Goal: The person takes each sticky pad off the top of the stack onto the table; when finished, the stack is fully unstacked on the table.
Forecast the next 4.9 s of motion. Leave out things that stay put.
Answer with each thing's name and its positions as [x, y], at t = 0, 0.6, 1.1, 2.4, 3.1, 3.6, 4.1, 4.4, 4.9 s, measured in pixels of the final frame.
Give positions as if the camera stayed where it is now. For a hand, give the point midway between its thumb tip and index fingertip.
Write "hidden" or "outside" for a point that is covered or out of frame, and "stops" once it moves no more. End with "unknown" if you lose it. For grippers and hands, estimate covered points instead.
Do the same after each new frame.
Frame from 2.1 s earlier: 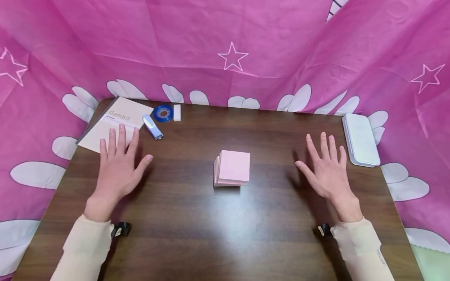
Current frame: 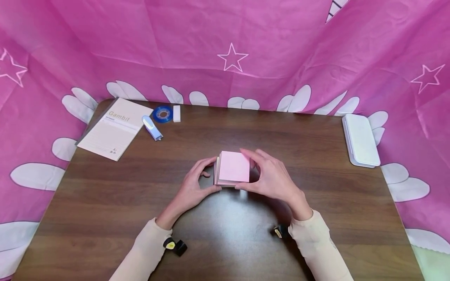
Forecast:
pink sticky pad: [235, 166] [237, 165] [258, 138] [262, 125] stops
right hand: [231, 168] [232, 166] [252, 142] [257, 128] [257, 132] [246, 147] [230, 165] [229, 168] [229, 169]

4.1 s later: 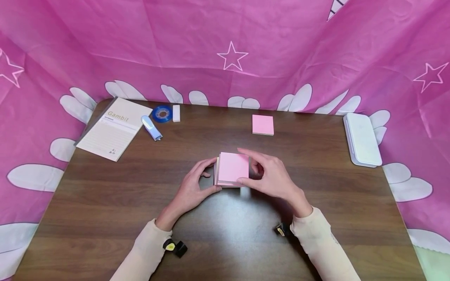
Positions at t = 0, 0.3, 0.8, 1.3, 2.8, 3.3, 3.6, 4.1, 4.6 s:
pink sticky pad: [233, 167] [233, 167] [234, 167] [238, 164] [286, 139] [287, 130] [285, 127] stops
right hand: [230, 165] [229, 168] [229, 169] [233, 167] [281, 139] [280, 133] [279, 130] [280, 129] [284, 131]

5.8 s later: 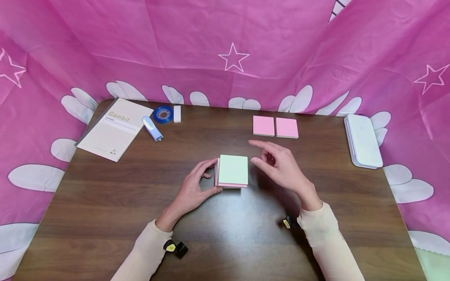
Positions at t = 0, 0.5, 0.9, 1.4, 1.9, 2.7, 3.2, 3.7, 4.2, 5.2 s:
green sticky pad: [233, 169] [233, 169] [233, 169] [234, 170] [264, 150] [313, 139] [312, 137] [310, 129] stops
right hand: [243, 151] [230, 170] [230, 172] [231, 172] [259, 154] [306, 142] [307, 139] [306, 133] [308, 133] [286, 134]

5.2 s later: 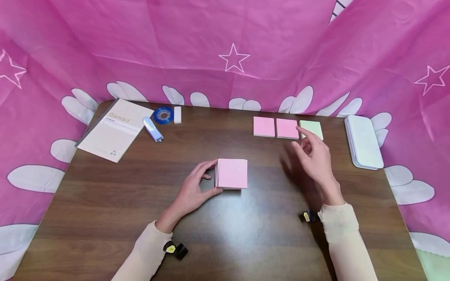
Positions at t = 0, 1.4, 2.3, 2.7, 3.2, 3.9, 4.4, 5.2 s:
pink sticky pad: [233, 173] [233, 173] [265, 154] [264, 152] [266, 149] stops
right hand: [287, 135] [229, 174] [259, 157] [259, 154] [260, 152] [257, 149] [234, 166] [231, 171]

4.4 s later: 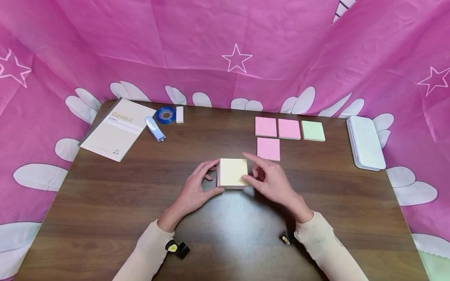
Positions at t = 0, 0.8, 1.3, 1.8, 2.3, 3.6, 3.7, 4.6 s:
yellow sticky pad: [233, 173] [238, 169] [270, 154] [295, 152] stops
right hand: [236, 166] [233, 171] [264, 158] [287, 154] [288, 153] [274, 150] [266, 152] [230, 174]

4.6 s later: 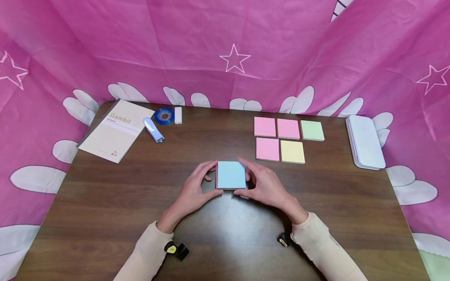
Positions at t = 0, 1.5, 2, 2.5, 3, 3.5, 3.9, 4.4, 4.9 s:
blue sticky pad: [231, 175] [305, 159] [320, 158] [320, 152] stops
yellow sticky pad: hidden [230, 175] [230, 175] [230, 175] [230, 175] [230, 175] [230, 175] [230, 175] [241, 174]
right hand: [229, 175] [298, 160] [315, 158] [314, 157] [317, 152] [284, 158] [243, 170] [227, 175] [236, 175]

